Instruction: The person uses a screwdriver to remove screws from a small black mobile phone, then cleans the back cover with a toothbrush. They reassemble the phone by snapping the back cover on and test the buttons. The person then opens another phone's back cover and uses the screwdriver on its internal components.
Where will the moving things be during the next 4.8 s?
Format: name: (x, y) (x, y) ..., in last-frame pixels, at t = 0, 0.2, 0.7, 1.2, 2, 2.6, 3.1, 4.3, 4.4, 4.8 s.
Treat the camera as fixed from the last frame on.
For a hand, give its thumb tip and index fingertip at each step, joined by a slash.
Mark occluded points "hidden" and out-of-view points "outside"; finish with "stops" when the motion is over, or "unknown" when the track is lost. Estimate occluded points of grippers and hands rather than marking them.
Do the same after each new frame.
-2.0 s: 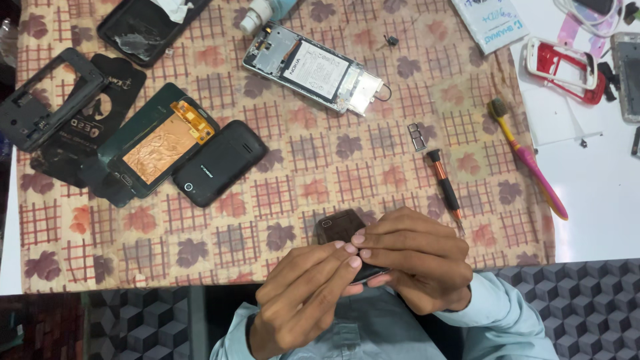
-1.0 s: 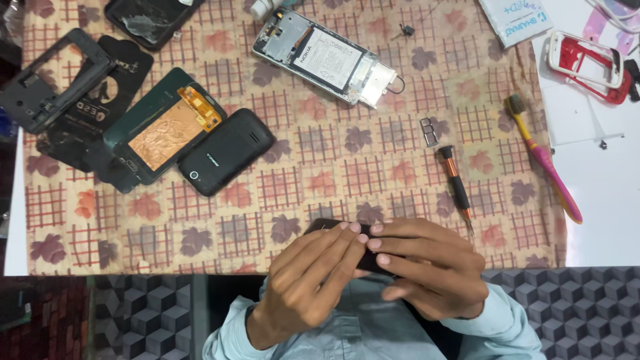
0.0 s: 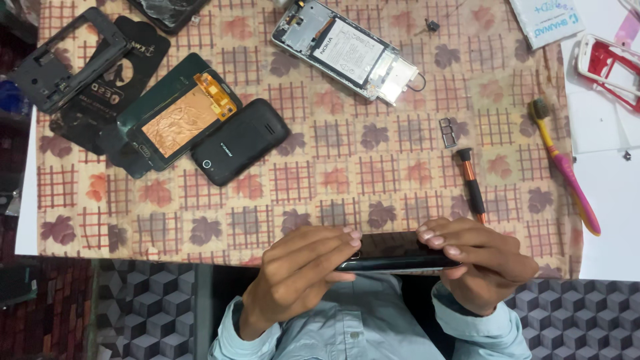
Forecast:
glossy black keypad phone: (394, 252) (386, 245) (376, 249) (382, 271) (377, 261) (375, 242) (390, 233) (378, 222) (379, 218) (369, 212)
left hand: (353, 271)/(352, 240) (351, 263)/(347, 235) (369, 273)/(359, 248) (360, 309)/(363, 277) (362, 285)/(364, 252) (363, 271)/(365, 252) (360, 241)/(365, 218) (347, 231)/(340, 200) (346, 228)/(341, 196) (340, 225)/(344, 196)
right hand: (449, 269)/(445, 246) (434, 257)/(430, 236) (384, 250)/(392, 233) (394, 269)/(393, 252) (375, 250)/(370, 238) (389, 249)/(380, 249) (407, 242)/(412, 216) (398, 224)/(405, 198) (400, 219)/(408, 186) (405, 214)/(407, 192)

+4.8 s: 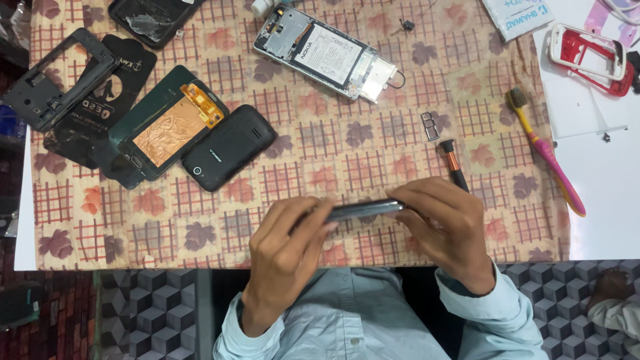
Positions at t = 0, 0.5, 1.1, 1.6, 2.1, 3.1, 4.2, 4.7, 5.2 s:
glossy black keypad phone: (356, 211) (349, 216) (353, 213) (353, 225) (373, 215) (367, 219) (366, 215) (353, 208) (351, 208)
left hand: (329, 226)/(330, 197) (340, 246)/(336, 220) (345, 242)/(335, 196) (344, 249)/(342, 206) (347, 242)/(352, 205) (333, 237)/(339, 200) (354, 253)/(350, 200) (336, 242)/(329, 200) (331, 234)/(322, 191)
right hand: (393, 211)/(393, 189) (386, 229)/(387, 211) (460, 194)/(473, 155) (385, 229)/(384, 192) (401, 200)/(393, 173) (385, 186)/(367, 178) (390, 188)/(373, 173) (372, 228)/(374, 171) (374, 226)/(380, 176)

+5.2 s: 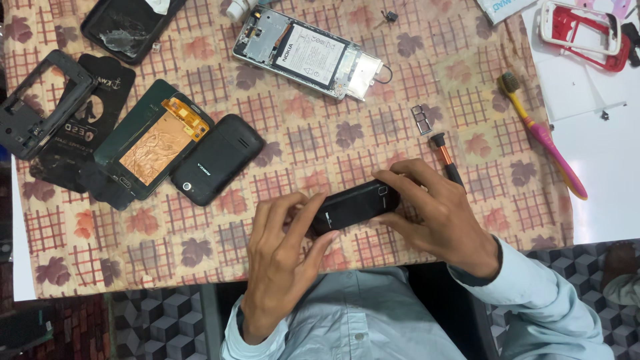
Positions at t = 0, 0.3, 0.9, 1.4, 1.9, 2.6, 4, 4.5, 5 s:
left hand: (334, 234)/(322, 192) (334, 230)/(319, 185) (331, 228)/(318, 184) (331, 230)/(318, 186) (332, 234)/(325, 194) (332, 233)/(331, 204) (317, 238)/(329, 205) (320, 235)/(324, 200) (337, 236)/(327, 209)
right hand: (377, 223)/(379, 172) (375, 221)/(378, 166) (373, 222)/(377, 165) (373, 220)/(373, 171) (380, 221)/(372, 178) (389, 217)/(378, 181) (391, 217)/(382, 187) stops

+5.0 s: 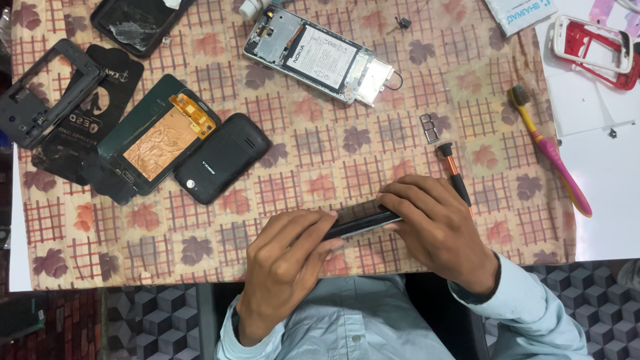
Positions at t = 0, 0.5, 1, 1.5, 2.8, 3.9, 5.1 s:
glossy black keypad phone: (357, 219) (357, 220) (358, 218) (358, 223) (333, 218) (354, 233) (473, 100)
left hand: (338, 242)/(329, 216) (337, 239)/(328, 212) (336, 237)/(332, 214) (336, 253)/(335, 229) (319, 242)/(323, 203) (316, 261)/(324, 240) (314, 248)/(311, 237)
right hand: (392, 227)/(383, 196) (392, 227)/(383, 196) (390, 227)/(381, 197) (387, 239)/(376, 206) (417, 209)/(423, 181) (389, 238)/(383, 219) (476, 108)/(482, 93)

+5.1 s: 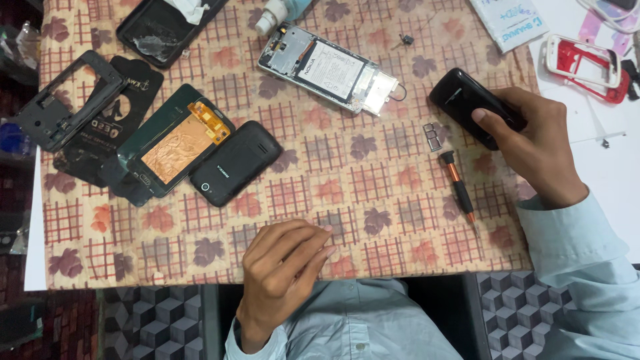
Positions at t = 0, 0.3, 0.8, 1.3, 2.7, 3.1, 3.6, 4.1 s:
glossy black keypad phone: (475, 108) (470, 109) (458, 114) stops
matte black phone: (235, 163) (235, 163) (233, 166) (283, 199) (356, 231) (353, 230) (357, 224) (365, 225)
matte black phone back cover: (235, 163) (235, 163) (233, 166) (283, 199) (352, 232) (351, 227) hidden hidden
left hand: (326, 245)/(324, 234) (273, 217)/(261, 200) (259, 202)/(220, 159) (289, 228)/(268, 177) (328, 262)/(322, 208) (332, 242)/(326, 211) (325, 219)/(321, 211) (331, 227)/(319, 204)
right hand: (478, 116)/(483, 102) (466, 122)/(479, 87) (440, 142)/(465, 91) (429, 189)/(442, 152) (373, 263)/(360, 224) (375, 246)/(365, 216) (399, 237)/(381, 206) (399, 234)/(394, 213)

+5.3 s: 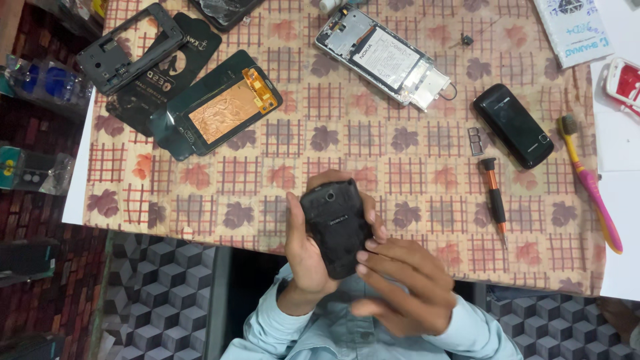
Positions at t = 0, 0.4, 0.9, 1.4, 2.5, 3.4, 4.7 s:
matte black phone: (337, 228) (370, 252) (377, 251) (385, 254) (345, 231) (364, 245) (360, 221)
matte black phone back cover: (337, 224) (373, 250) (380, 249) (388, 250) (440, 189) (431, 183) (431, 183)
left hand: (285, 196)/(346, 182) (332, 211)/(380, 181) (346, 217)/(396, 193) (362, 226)/(405, 197) (355, 222)/(351, 214) (377, 242)/(379, 179) (338, 254)/(360, 198)
right hand: (353, 294)/(366, 263) (365, 285)/(384, 209) (366, 275)/(389, 210) (383, 262)/(401, 224) (449, 196)/(450, 158) (394, 243)/(386, 205) (390, 248)/(380, 227)

